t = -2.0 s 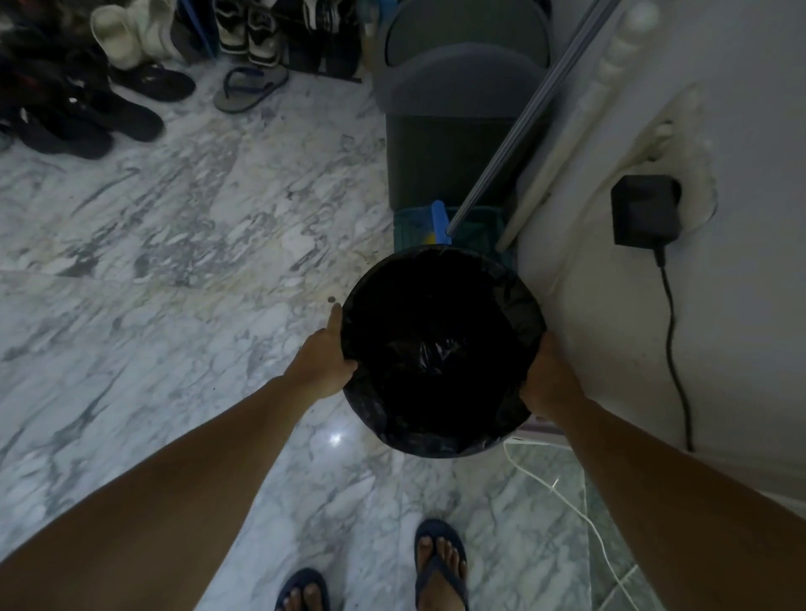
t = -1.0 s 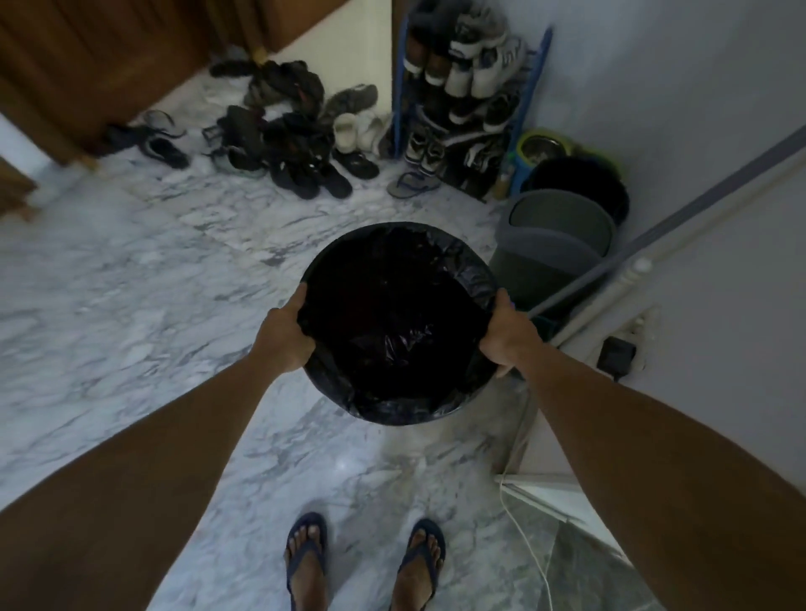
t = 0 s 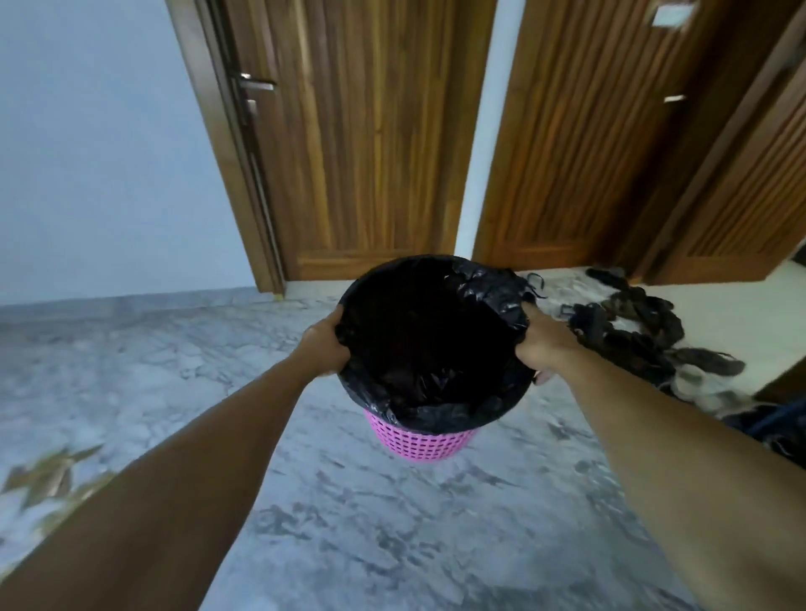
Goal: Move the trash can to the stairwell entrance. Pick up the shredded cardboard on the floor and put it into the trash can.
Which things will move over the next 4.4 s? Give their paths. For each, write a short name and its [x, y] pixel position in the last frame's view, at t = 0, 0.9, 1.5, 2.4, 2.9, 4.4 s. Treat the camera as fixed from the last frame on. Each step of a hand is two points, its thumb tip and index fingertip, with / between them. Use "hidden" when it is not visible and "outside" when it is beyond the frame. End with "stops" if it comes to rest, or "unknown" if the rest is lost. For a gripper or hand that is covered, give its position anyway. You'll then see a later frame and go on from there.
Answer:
pink trash can with black liner: [431, 357] [151, 325] outside outside outside outside
left hand: [349, 351]/[350, 298] [28, 349]/[6, 319] outside outside outside [36, 595]/outside
right hand: [521, 345]/[519, 299] [202, 249]/[180, 240] outside outside outside [87, 529]/[52, 544]

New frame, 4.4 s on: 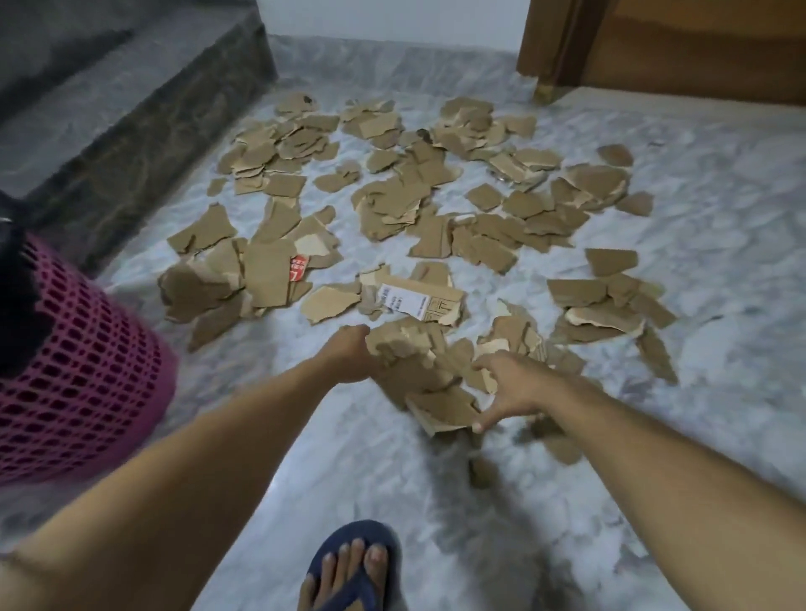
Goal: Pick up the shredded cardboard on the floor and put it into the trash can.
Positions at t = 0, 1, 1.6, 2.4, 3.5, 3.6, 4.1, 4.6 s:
bunch of cardboard scraps with printed label: [416, 315] [430, 310] [429, 326] [446, 310] [423, 334] [415, 324] [197, 265] outside
bunch of torn cardboard scraps: [510, 340] [508, 338] [490, 342] [533, 321] [491, 324] [490, 319] [332, 236] outside
left hand: [381, 361]/[365, 335] [436, 351]/[423, 272] [420, 365]/[423, 290] [431, 330]/[444, 260] [401, 338]/[401, 318] [391, 334]/[392, 313] [182, 293]/[166, 264] outside
right hand: [470, 432]/[473, 365] [487, 340]/[545, 310] [476, 386]/[508, 333] [520, 334]/[571, 306] [487, 335]/[514, 307] [486, 329]/[512, 302] [326, 253]/[370, 205] outside

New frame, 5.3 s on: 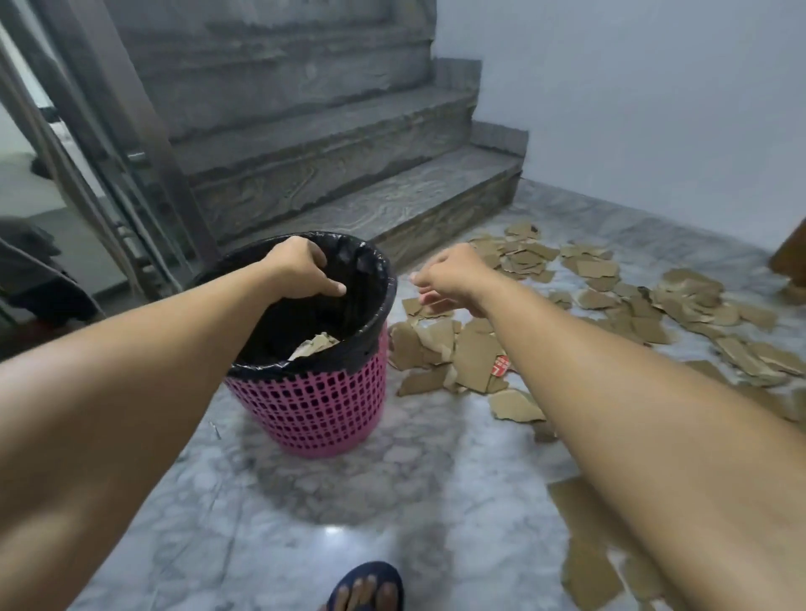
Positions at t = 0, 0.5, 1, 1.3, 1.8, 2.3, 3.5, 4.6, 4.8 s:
bunch of brown cardboard scraps: [592, 523] [592, 523] [606, 534] [614, 542] [618, 489] [618, 468] [619, 439] [284, 278] [285, 353]
bunch of tan cardboard scraps: hidden outside outside outside [758, 565] [722, 528] [743, 533] [356, 272] [336, 342]
left hand: [350, 292]/[324, 268] [571, 433]/[555, 387] [613, 597]/[610, 494] [617, 586]/[609, 489] [624, 520]/[600, 460] [619, 489]/[620, 417] [631, 463]/[618, 424] [288, 267]/[264, 247] [298, 294]/[271, 271]
right hand: [415, 284]/[421, 283] [683, 479]/[691, 475] outside outside [762, 544]/[795, 556] [709, 512]/[774, 518] [722, 522]/[747, 500] [342, 252]/[382, 238] [366, 275]/[378, 263]

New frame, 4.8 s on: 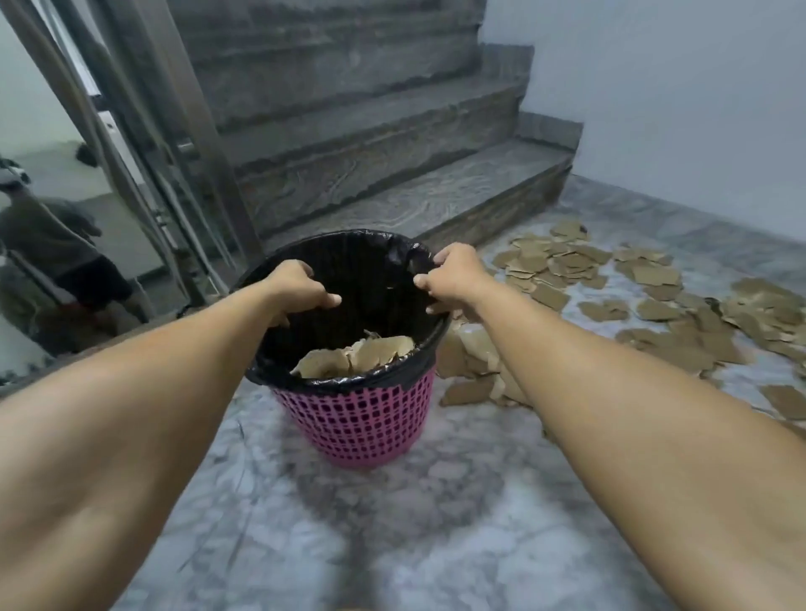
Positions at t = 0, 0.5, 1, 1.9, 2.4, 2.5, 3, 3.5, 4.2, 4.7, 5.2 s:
small bunch of pale cardboard scraps: hidden [562, 423] [562, 423] [587, 443] [628, 422] [655, 429] [649, 439] [564, 416] [353, 264] hidden hidden
small bunch of brown cardboard scraps: hidden outside outside [664, 518] [661, 499] [660, 498] [661, 496] [660, 460] [434, 230] hidden hidden
left hand: [341, 300]/[311, 274] [517, 335]/[491, 308] [627, 506]/[593, 453] [599, 466]/[591, 426] [640, 426]/[624, 407] [664, 433]/[651, 409] [640, 438]/[652, 416] [569, 424]/[567, 396] [363, 298]/[325, 264] [409, 285]/[392, 268] [523, 404]/[501, 349]
right hand: [414, 282]/[427, 269] [632, 413]/[640, 410] outside [637, 489]/[700, 473] [658, 503]/[676, 474] [664, 502]/[678, 474] [667, 501]/[665, 479] [649, 456]/[652, 447] [424, 246]/[431, 233] [495, 303]/[492, 292] outside

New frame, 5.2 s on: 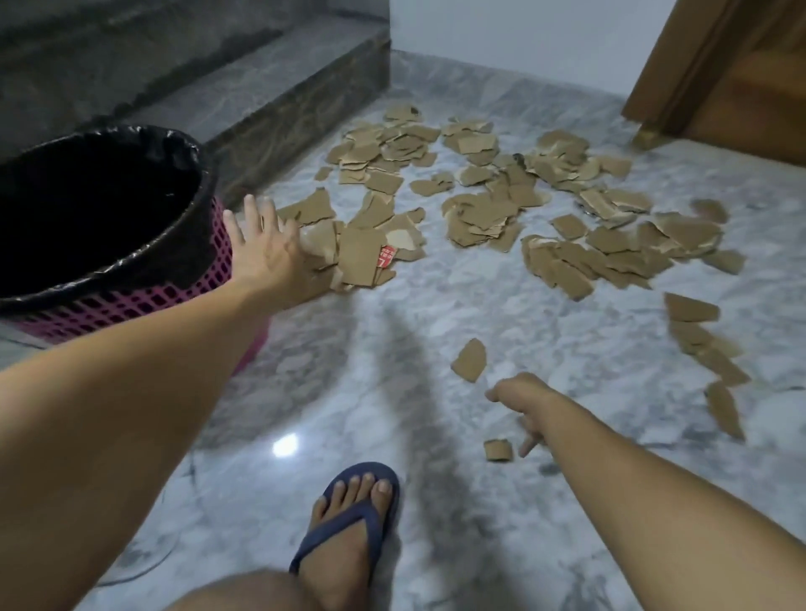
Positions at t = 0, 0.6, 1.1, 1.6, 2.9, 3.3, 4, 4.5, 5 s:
bunch of cardboard scraps with red sticker: [365, 256] [365, 256] [365, 256] [376, 260] [380, 269] [377, 236] [198, 79] [139, 244] hidden
bunch of corrugated cardboard scraps: [305, 253] [305, 253] [305, 253] [314, 255] [335, 260] [328, 227] [95, 93] [81, 275] hidden
left hand: [315, 269]/[284, 223] [401, 353]/[397, 318] [362, 291]/[350, 271] [335, 263]/[305, 261] [350, 262]/[312, 258] [326, 232]/[300, 221] [109, 114]/[57, 85] [107, 186]/[55, 177] [307, 132]/[270, 118]
right hand: [490, 398]/[508, 395] [470, 358]/[498, 359] [419, 298]/[427, 289] [410, 244]/[402, 235] [373, 243]/[383, 204] [381, 212]/[382, 191] [195, 62]/[214, 29] [143, 130]/[150, 131] [321, 138]/[326, 139]

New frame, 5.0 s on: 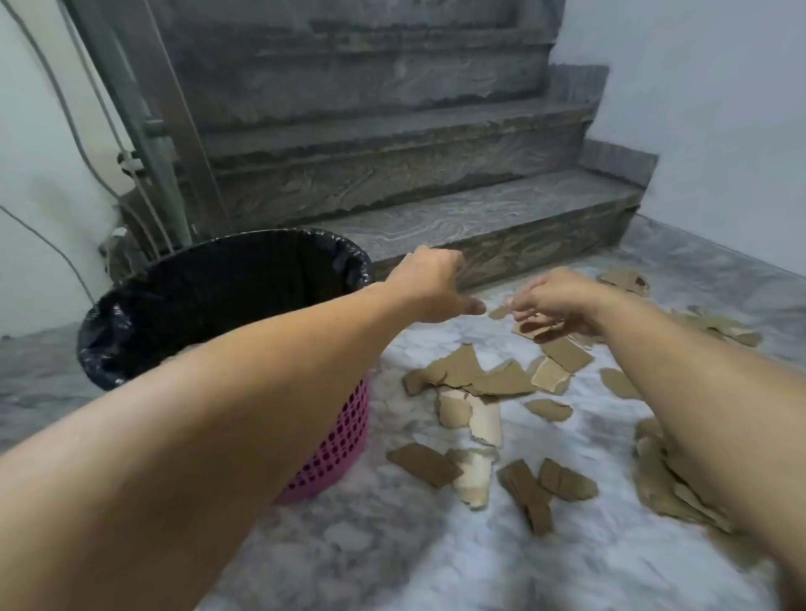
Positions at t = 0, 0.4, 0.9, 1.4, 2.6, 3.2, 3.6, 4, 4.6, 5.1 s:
bunch of ribbed cardboard scraps: [451, 372] [458, 374] [463, 375] [468, 391] [471, 408] [476, 454] [487, 467] [484, 470] [477, 481] [475, 360]
bunch of flat cardboard scraps: [506, 379] [506, 379] [518, 378] [521, 388] [542, 423] [544, 461] [545, 468] [529, 447] [512, 451] [547, 333]
left hand: [490, 304]/[458, 272] [510, 400]/[487, 366] [485, 417]/[468, 381] [484, 414]/[452, 380] [467, 414]/[460, 400] [500, 495]/[442, 434] [498, 489]/[457, 435] [491, 480]/[471, 433] [476, 483]/[469, 441] [479, 360]/[472, 316]
right hand: [507, 307]/[513, 309] [555, 395]/[565, 393] [519, 405]/[527, 375] [514, 390]/[556, 370] [552, 431]/[547, 416] [513, 488]/[566, 447] [535, 485]/[578, 448] [513, 458]/[549, 443] [504, 478]/[511, 459] [537, 352]/[538, 338]

